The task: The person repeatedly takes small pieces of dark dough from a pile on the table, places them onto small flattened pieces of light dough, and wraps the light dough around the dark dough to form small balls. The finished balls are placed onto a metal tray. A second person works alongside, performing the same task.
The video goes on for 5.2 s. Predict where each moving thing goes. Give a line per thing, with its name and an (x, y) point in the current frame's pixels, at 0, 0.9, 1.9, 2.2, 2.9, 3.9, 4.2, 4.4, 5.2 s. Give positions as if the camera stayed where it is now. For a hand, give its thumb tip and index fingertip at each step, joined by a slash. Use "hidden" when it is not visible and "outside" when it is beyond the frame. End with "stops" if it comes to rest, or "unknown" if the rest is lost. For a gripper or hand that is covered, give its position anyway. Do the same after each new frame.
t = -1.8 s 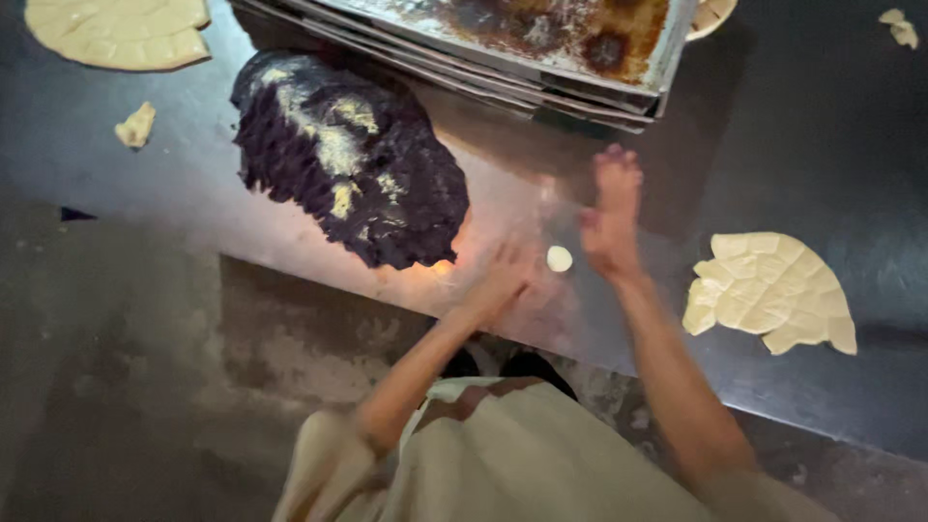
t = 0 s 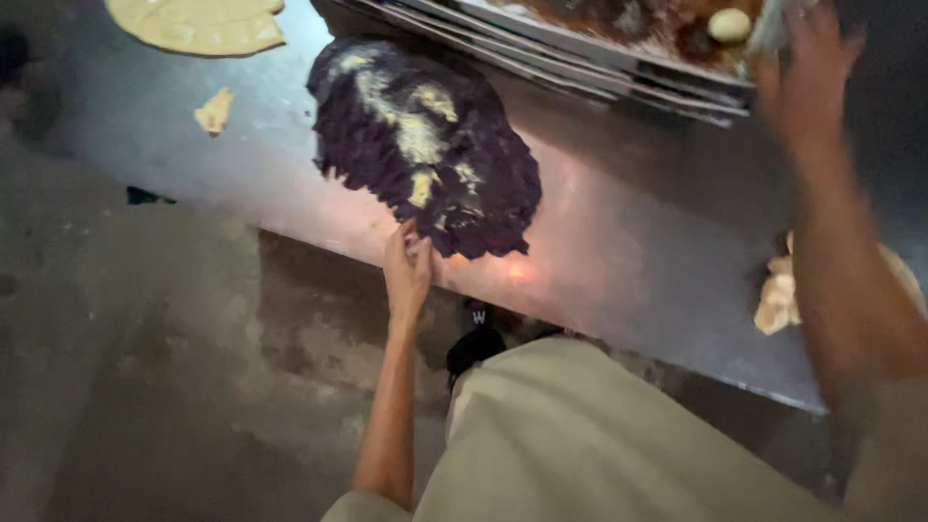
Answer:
small pale dough ball: hidden hidden hidden hidden (587, 228) (411, 287) (412, 294) (423, 299) (457, 293)
scored pale dough sheet: (783, 290) (783, 290) (806, 294) (806, 294) (842, 299) (828, 290) stops
left hand: (427, 236)/(409, 216) (434, 208)/(354, 223) (802, 252)/(801, 221) (832, 251)/(824, 229) (603, 221)/(602, 213) (420, 285)/(420, 271) (413, 289)/(417, 280) (420, 286)/(430, 279) (457, 280)/(464, 277)

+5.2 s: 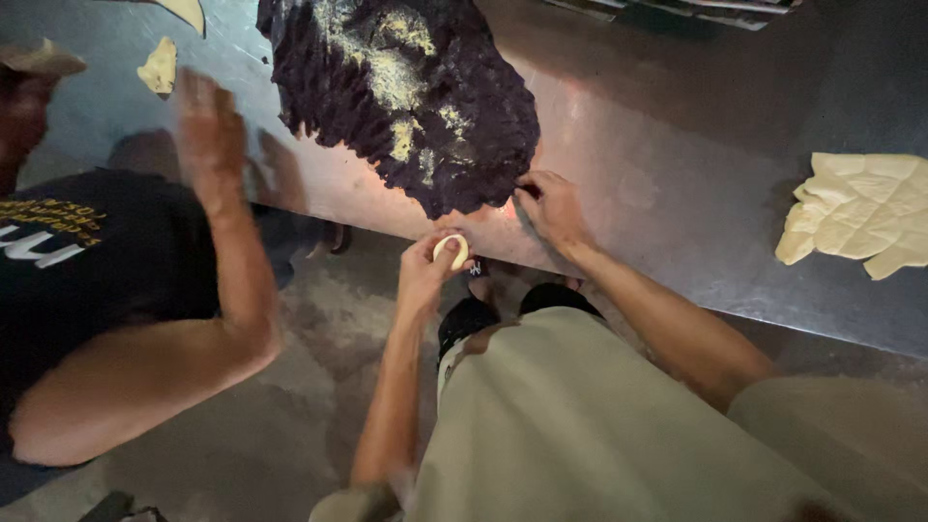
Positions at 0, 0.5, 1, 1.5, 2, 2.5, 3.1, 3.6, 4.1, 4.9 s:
small pale dough ball: (452, 251) (437, 248) (514, 199) (598, 191) (651, 212) (635, 219) (638, 210) (647, 194) (657, 202) (668, 189)
small dark dough piece: (525, 187) (532, 182) (542, 175) (612, 189) hidden hidden hidden hidden hidden hidden
left hand: (451, 238)/(459, 233) (425, 211)/(444, 239) (503, 201)/(509, 189) (609, 200)/(606, 165) (646, 215)/(653, 195) (639, 219)/(647, 202) (641, 206)/(648, 187) (637, 210)/(630, 170) (652, 214)/(661, 182) (671, 187)/(685, 171)
right hand: (518, 194)/(523, 180) (534, 212)/(520, 192) (565, 237)/(548, 200) (626, 196)/(618, 177) (668, 223)/(665, 209) (643, 221)/(645, 207) (650, 217)/(652, 200) (657, 199)/(659, 187) (684, 208)/(685, 188) (701, 207)/(710, 190)

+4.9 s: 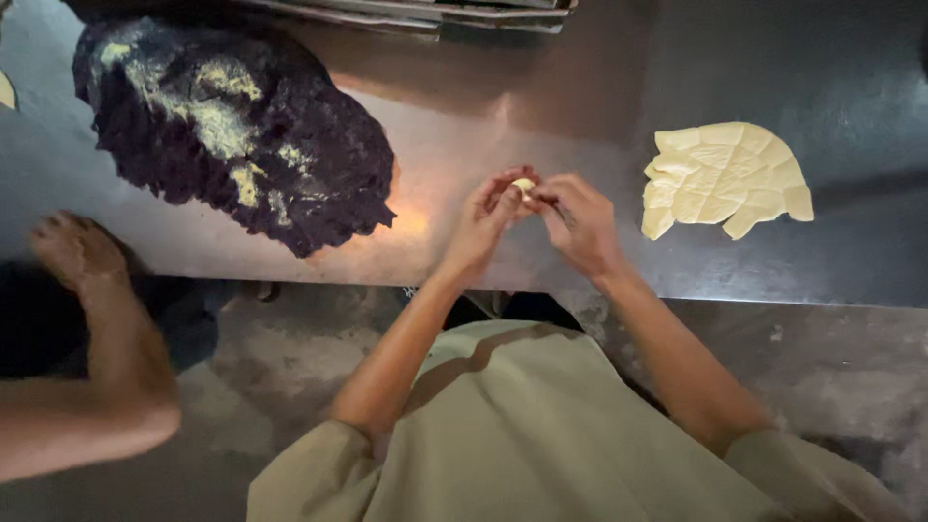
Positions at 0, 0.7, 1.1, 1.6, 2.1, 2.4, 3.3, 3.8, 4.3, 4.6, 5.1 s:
small pale dough ball: (523, 188) (561, 188) (554, 203) (532, 204) hidden hidden hidden outside stops
left hand: (511, 189)/(527, 170) (561, 194)/(562, 169) (553, 205)/(559, 189) (520, 236)/(520, 192) (337, 325)/(302, 298) (310, 322)/(280, 294) (288, 324)/(280, 304) (278, 368)/(276, 355) (305, 331)/(300, 313) (420, 262)/(426, 244) (589, 210)/(595, 198)
right hand: (537, 203)/(537, 187) (579, 207)/(581, 183) (580, 213)/(576, 194) (608, 175)/(630, 117) (502, 185)/(498, 149) (500, 174)/(504, 134) unknown

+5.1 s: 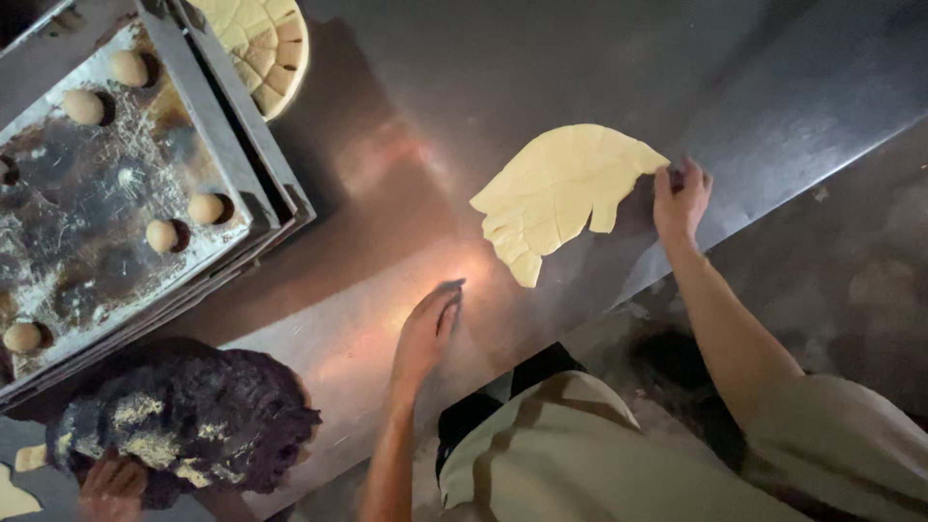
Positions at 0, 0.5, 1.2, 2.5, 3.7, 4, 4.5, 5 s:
small pale dough ball: (164, 235) (164, 235) (164, 235) (249, 351) (304, 358) (291, 353) (283, 356) outside
small pale dough piece: hidden hidden (519, 271) hidden (303, 358) stops
left hand: (452, 308)/(454, 292) (520, 235)/(524, 221) (497, 268)/(517, 259) (248, 384)/(235, 340) (287, 382)/(286, 342) (278, 383)/(280, 343) (266, 380)/(267, 340) (270, 497)/(265, 468)
right hand: (660, 166)/(682, 154) (630, 170)/(640, 162) (521, 262)/(514, 262) (249, 383)/(228, 374) (311, 402)/(292, 385) (278, 393)/(268, 377) (264, 391)/(243, 375) (13, 231)/outside

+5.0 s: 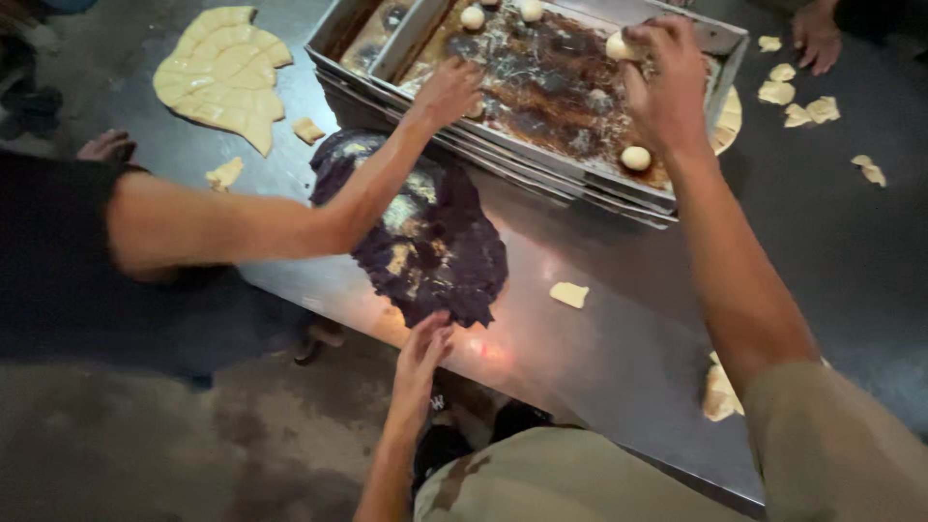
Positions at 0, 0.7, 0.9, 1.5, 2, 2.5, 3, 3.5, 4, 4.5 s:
small pale dough ball: (622, 46) (586, 137) stops
small pale dough piece: (568, 294) (559, 306) (511, 344) (423, 382) (420, 362) (409, 377) (417, 393) (491, 305) (571, 316) (593, 334)
small dark dough piece: hidden hidden hidden hidden hidden hidden (486, 336) (496, 313) (559, 324) hidden
left hand: (438, 338)/(440, 317) (518, 338)/(526, 331) (507, 328)/(519, 323) (418, 370)/(427, 363) (413, 355)/(426, 348) (403, 340)/(412, 363) (401, 357)/(416, 384) (486, 309)/(495, 299) (555, 332)/(555, 311) (571, 336)/(570, 322)
right hand: (625, 81)/(631, 54) (558, 308)/(571, 301) (525, 327)/(518, 325) (481, 329)/(490, 300) (490, 341)/(480, 314) (481, 346)/(481, 330) (483, 345)/(484, 333) (505, 357)/(505, 324) (565, 333)/(563, 308) (587, 357)/(586, 331)

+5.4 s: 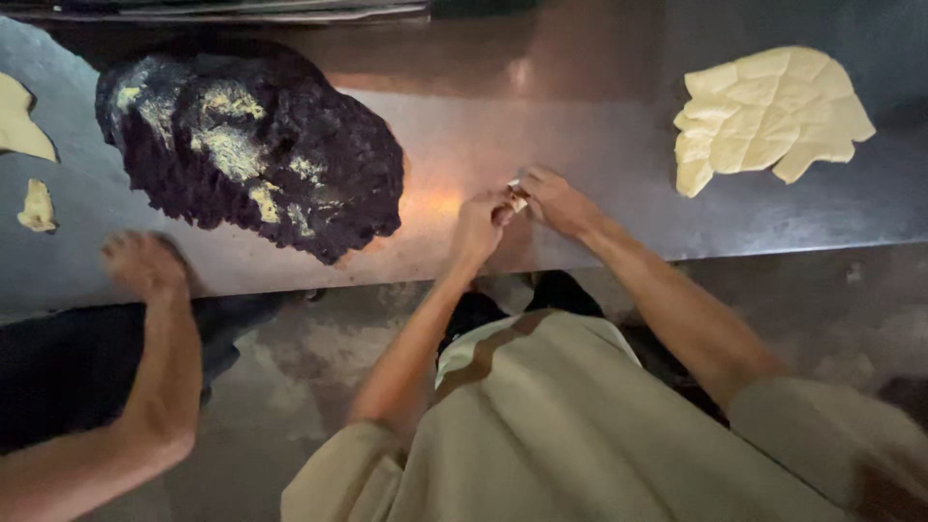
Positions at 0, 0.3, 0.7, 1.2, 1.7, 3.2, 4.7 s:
small pale dough piece: (516, 197) (516, 194) (510, 204) (491, 198) (490, 193) (561, 149) hidden
left hand: (508, 207)/(514, 196) (509, 203)/(511, 180) (506, 204)/(497, 195) (493, 200)/(480, 186) (490, 202)/(472, 179) (557, 152)/(565, 126) (405, 265)/(370, 232)
right hand: (526, 201)/(514, 191) (534, 197)/(526, 165) (523, 200)/(512, 194) (514, 208)/(501, 202) (512, 196)/(500, 188) (594, 164)/(580, 138) (499, 202)/(478, 171)

